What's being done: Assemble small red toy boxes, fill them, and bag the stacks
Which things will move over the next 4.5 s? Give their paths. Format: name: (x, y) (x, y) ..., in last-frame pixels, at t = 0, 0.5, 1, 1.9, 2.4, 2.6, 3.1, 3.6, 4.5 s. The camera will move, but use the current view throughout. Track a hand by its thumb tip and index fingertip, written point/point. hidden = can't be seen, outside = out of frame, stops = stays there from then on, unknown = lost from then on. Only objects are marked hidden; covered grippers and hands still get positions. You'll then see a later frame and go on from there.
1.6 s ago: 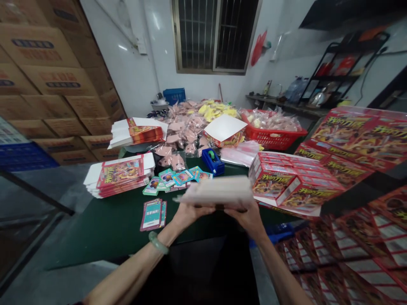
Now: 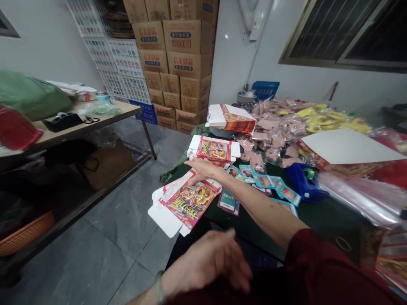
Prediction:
stack of flat red box blanks: (187, 202) (187, 200) (193, 187) (191, 187) (195, 186) (194, 180) stops
red toy box: hidden hidden hidden (199, 185) (205, 180) (228, 185) (303, 207) (313, 216) (325, 223)
left hand: (230, 225)/(238, 254) (182, 192)/(183, 183) (192, 181)/(187, 182) (191, 182)/(192, 174) (194, 182)/(191, 164) (219, 190)/(208, 170) (288, 214)/(279, 201) (293, 205)/(297, 200) (300, 205)/(312, 213)
right hand: (190, 185)/(185, 163) (201, 206)/(202, 204) (203, 190)/(202, 187) (202, 172)/(205, 161) (198, 158)/(201, 158) (218, 162)/(224, 164) (328, 215)/(357, 211) (348, 235)/(342, 219) (351, 242)/(353, 230)

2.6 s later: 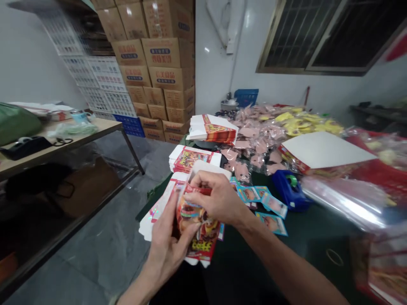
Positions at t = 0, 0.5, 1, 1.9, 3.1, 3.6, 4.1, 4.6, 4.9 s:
red toy box: (200, 219) (285, 234) (296, 248) (310, 256) (307, 253) (306, 263) (317, 272) (317, 274) (318, 278)
left hand: (193, 223)/(181, 198) (272, 244)/(262, 226) (274, 234)/(278, 227) (282, 235)/(295, 245) (319, 256)/(313, 233) (319, 265)/(315, 247) (315, 269)/(343, 265) (300, 267)/(332, 262) (296, 275)/(323, 262)
right hand: (185, 194)/(193, 196) (311, 245)/(340, 239) (336, 271)/(326, 251) (341, 280)/(340, 263) (317, 278)/(319, 259) (315, 287)/(319, 265) (322, 302)/(332, 286) outside/(335, 294) outside

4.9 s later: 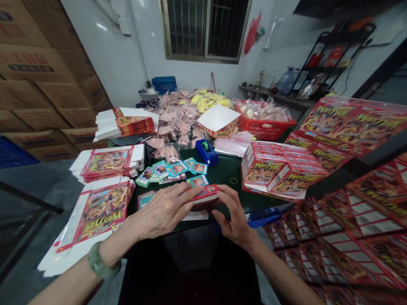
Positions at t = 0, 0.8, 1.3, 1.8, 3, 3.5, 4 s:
red toy box: (200, 199) (200, 193) (198, 194) (173, 207) (165, 203) (163, 201) (166, 199)
left hand: (189, 206)/(203, 188) (201, 200)/(204, 188) (201, 198)/(200, 189) (177, 209)/(177, 203) (167, 206)/(166, 202) (166, 202)/(163, 196) (168, 201)/(156, 191)
right hand: (217, 210)/(218, 193) (216, 192)/(210, 189) (213, 198)/(208, 192) (213, 192)/(210, 180) (213, 147)/(214, 148) (212, 155)/(214, 155) (168, 202)/(169, 214)

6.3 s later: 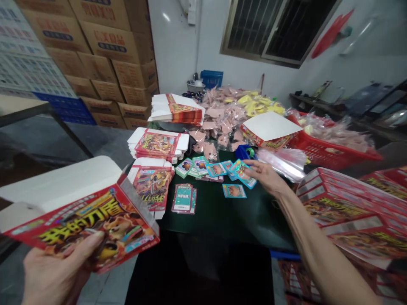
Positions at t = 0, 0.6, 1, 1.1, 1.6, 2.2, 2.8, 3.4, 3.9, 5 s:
red toy box: hidden (82, 240) (81, 242) (79, 243) (92, 244) (83, 250) (176, 257) (189, 245) (194, 207) (184, 198)
blue picture card: (244, 172) (181, 194) (179, 196) (178, 195) (180, 201) (186, 193) (181, 225) hidden hidden hidden
right hand: (239, 172)/(237, 168) (182, 191)/(179, 187) (169, 208)/(183, 198) (168, 205)/(184, 195) (183, 204)/(180, 198) (197, 180)/(197, 178) (218, 210)/(207, 213) (195, 244)/(172, 240) (202, 207)/(203, 194) (227, 132)/(231, 127)

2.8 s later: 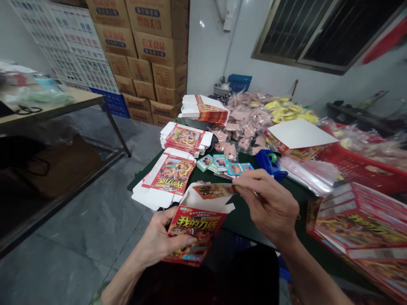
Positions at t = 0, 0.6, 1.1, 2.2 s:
red toy box: (197, 227) (213, 215) (218, 189) (208, 181)
left hand: (194, 240)/(196, 222) (195, 221)/(194, 197) (206, 199)/(214, 181) (198, 180)/(204, 178)
right hand: (243, 189)/(236, 187) (221, 211)/(205, 202) (225, 189)/(230, 176) (253, 132)/(258, 127)

